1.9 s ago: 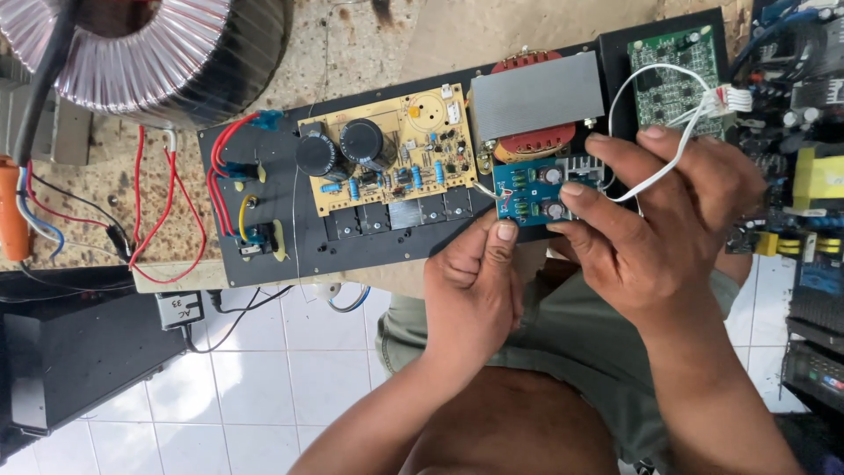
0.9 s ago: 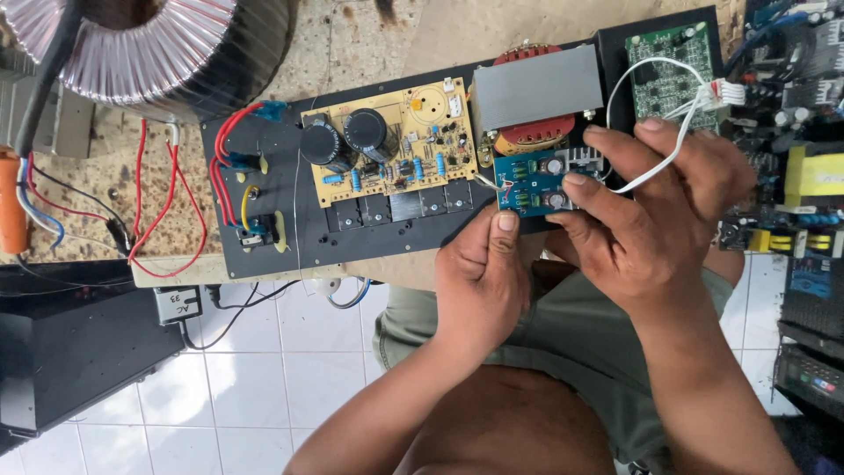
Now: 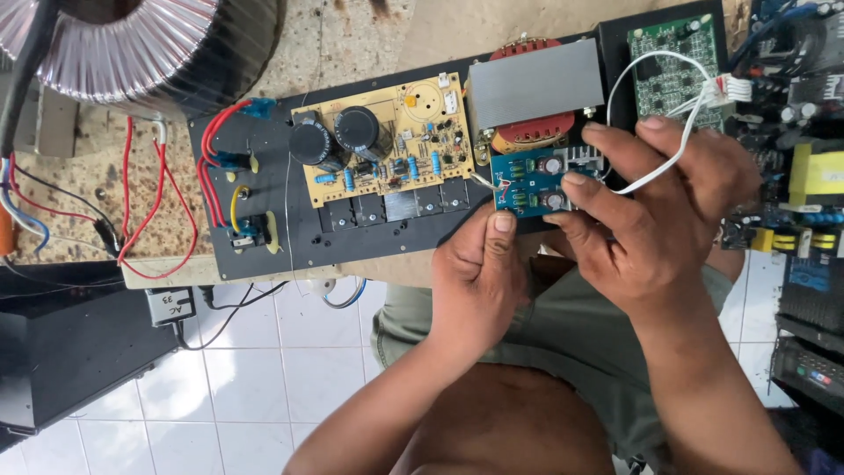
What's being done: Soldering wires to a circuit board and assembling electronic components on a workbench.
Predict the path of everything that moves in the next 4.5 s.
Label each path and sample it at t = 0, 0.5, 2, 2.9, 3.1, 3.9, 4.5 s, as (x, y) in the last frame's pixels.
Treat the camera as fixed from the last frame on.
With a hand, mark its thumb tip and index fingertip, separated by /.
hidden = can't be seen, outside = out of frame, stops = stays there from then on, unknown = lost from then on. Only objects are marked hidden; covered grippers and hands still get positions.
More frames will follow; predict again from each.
small blue circuit board with heatsinks: (547, 181) (548, 183) (545, 183) (543, 182) (542, 182) (544, 185) (554, 198)
left hand: (504, 218)/(529, 251) (506, 221)/(524, 260) (503, 221)/(545, 215) (498, 222)/(534, 198) (497, 224)/(535, 196) (505, 223)/(535, 215) (508, 249)/(524, 195)
right hand: (552, 230)/(566, 182) (555, 235)/(568, 183) (553, 235)/(566, 182) (553, 217)/(571, 183) (558, 212)/(573, 184) (560, 209)/(575, 182) (573, 231)/(590, 192)

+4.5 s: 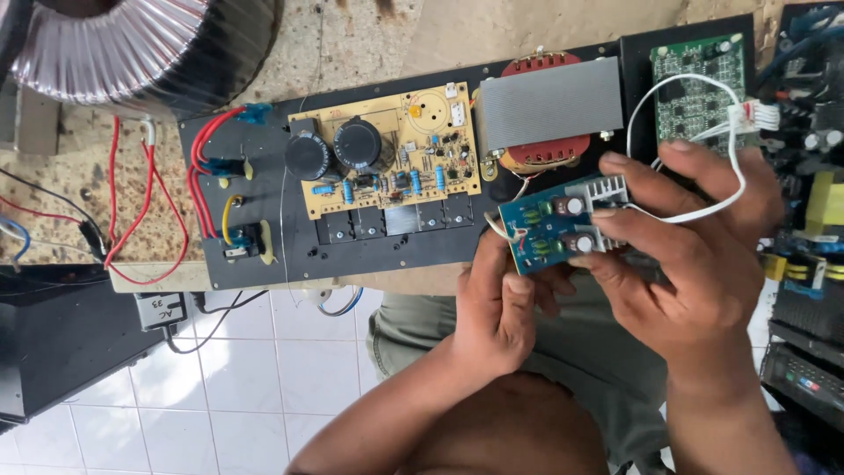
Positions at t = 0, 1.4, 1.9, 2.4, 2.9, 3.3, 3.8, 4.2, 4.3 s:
small blue circuit board with heatsinks: (564, 224) (585, 205) (586, 203) (581, 203) (578, 202) stops
left hand: (515, 277)/(532, 216) (530, 237)/(534, 220) (528, 236)/(519, 243) (535, 231)/(505, 244) (532, 233)/(500, 249) (532, 235)/(495, 252) (521, 240)/(500, 250) (529, 232)/(496, 253) (523, 236)/(501, 253)
right hand: (583, 260)/(602, 219) (593, 253)/(640, 197) (591, 251)/(639, 199) (586, 253)/(633, 205) (580, 253)/(627, 207) (577, 253)/(622, 206) stops

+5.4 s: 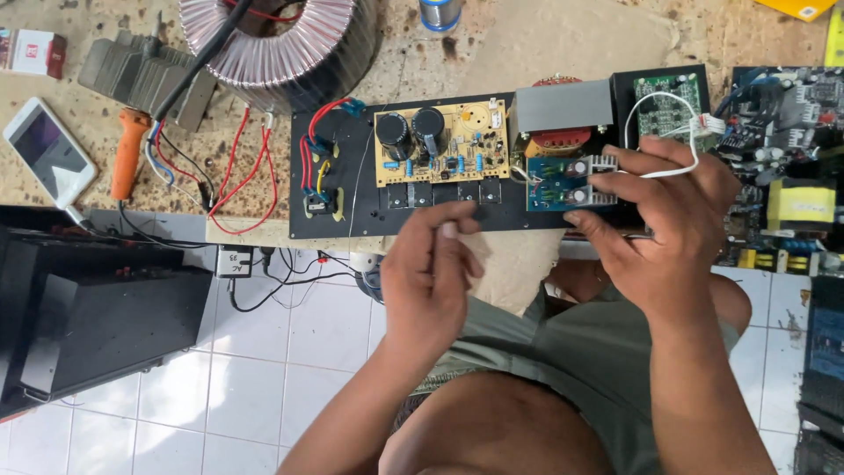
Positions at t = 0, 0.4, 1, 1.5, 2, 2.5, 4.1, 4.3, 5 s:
small blue circuit board with heatsinks: (570, 183) (562, 187) (559, 187) (560, 186) (559, 190) (564, 198) (515, 238) (553, 242) (569, 234)
left hand: (450, 226)/(473, 213) (524, 225)/(511, 195) (521, 216)/(511, 189) (520, 212)/(512, 185) (519, 209)/(509, 185) (513, 212)/(508, 194) (490, 193)/(466, 167) (528, 227)/(512, 195) (547, 221)/(536, 178)
right hand: (568, 207)/(600, 181) (564, 201)/(580, 186) (563, 203)/(582, 179) (562, 206)/(586, 184) (559, 217)/(588, 192) (572, 226)/(595, 193) (528, 258)/(539, 223) (569, 259)/(579, 234) (569, 250)/(591, 231)

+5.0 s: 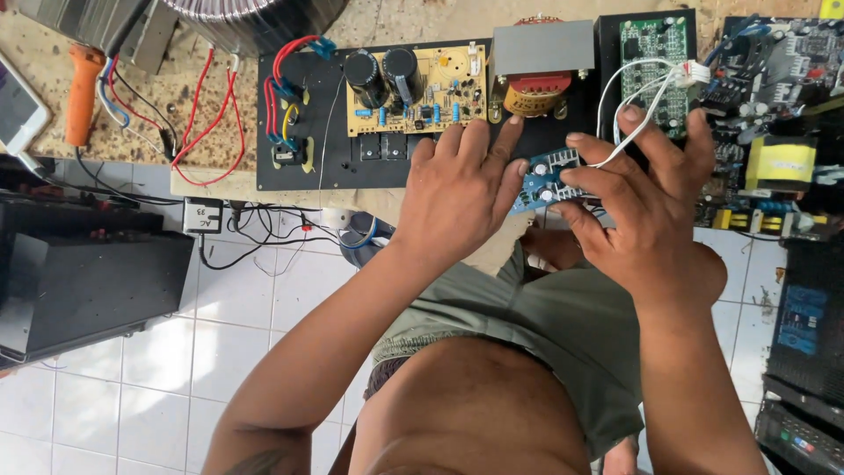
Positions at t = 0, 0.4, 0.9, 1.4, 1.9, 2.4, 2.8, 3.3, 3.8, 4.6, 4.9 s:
small blue circuit board with heatsinks: (546, 181) (546, 181) (550, 179) (543, 179) (544, 177) (536, 164) (536, 155) (538, 144) (532, 133) stops
left hand: (524, 166)/(515, 120) (533, 175)/(535, 122) (551, 172)/(543, 113) (525, 115)/(519, 24) (529, 106)/(530, 18) (476, 168)/(470, 152) (476, 137)/(470, 117) (475, 140)/(469, 133) (483, 155)/(477, 138) (491, 153)/(487, 142) (492, 151)/(486, 141)
right hand: (546, 198)/(569, 177) (547, 196)/(571, 178) (547, 193)/(572, 179) (545, 190)/(572, 180) (550, 192)/(571, 178) (546, 197)/(562, 169) (544, 192)/(563, 165) (530, 181)/(564, 151) (532, 155)/(555, 136) (539, 150)/(560, 134) (542, 161)/(555, 134)

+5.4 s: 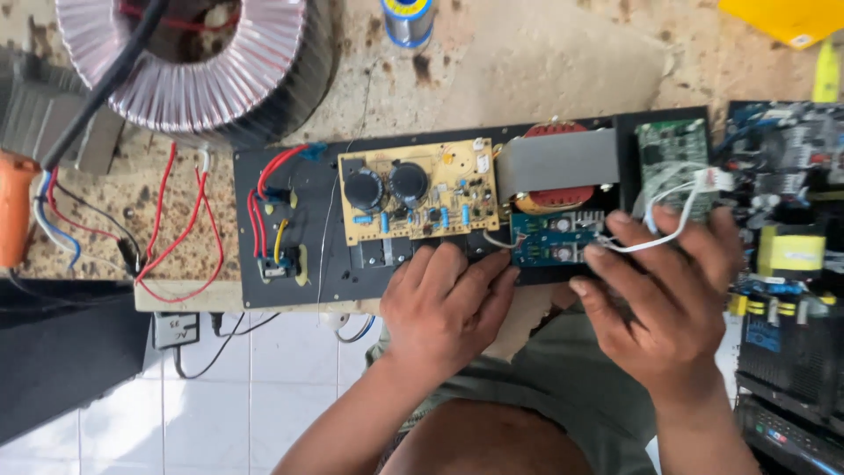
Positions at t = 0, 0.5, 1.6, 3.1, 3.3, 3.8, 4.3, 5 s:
yellow box of screws: (781, 16) (781, 16) (781, 16) (603, 340) (520, 393) (498, 473) outside outside
small screw with white spacer: hidden (631, 334) outside hidden hidden outside outside outside
left hand: (513, 266)/(505, 253) (502, 285)/(491, 279) (654, 389)/(594, 242) outside/(621, 336) outside/(507, 393) outside outside outside
right hand: (580, 282)/(588, 254) (641, 340)/(654, 312) (841, 292)/(831, 270) outside outside outside outside outside

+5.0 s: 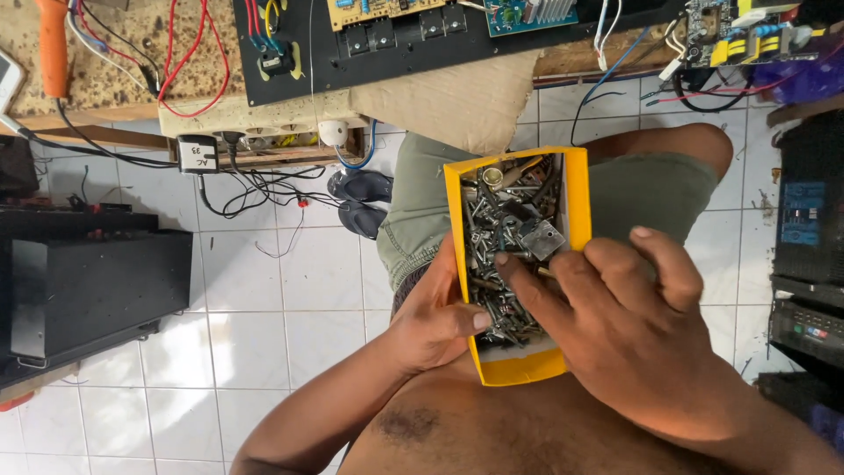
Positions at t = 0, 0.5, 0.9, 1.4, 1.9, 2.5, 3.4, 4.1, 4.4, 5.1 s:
small screw with white spacer: (545, 272) (535, 303) (524, 302) (537, 304) (540, 302) (547, 275) (555, 254) hidden hidden hidden
left hand: (487, 320)/(502, 225) (486, 320)/(498, 226) (488, 323)/(499, 227) (487, 322)/(507, 225) (484, 313)/(510, 227) (487, 310)/(507, 224) (489, 304)/(507, 222) (486, 300)/(503, 217) (489, 305)/(515, 227) (483, 300)/(505, 223)
right hand: (527, 277)/(514, 259) (544, 310)/(524, 308) (514, 326)/(518, 319) (508, 315)/(530, 306) (530, 304)/(521, 297) (526, 270)/(537, 264) (585, 248)/(564, 271) (552, 248)/(534, 262) (560, 226)/(559, 257) (535, 216)/(560, 240)

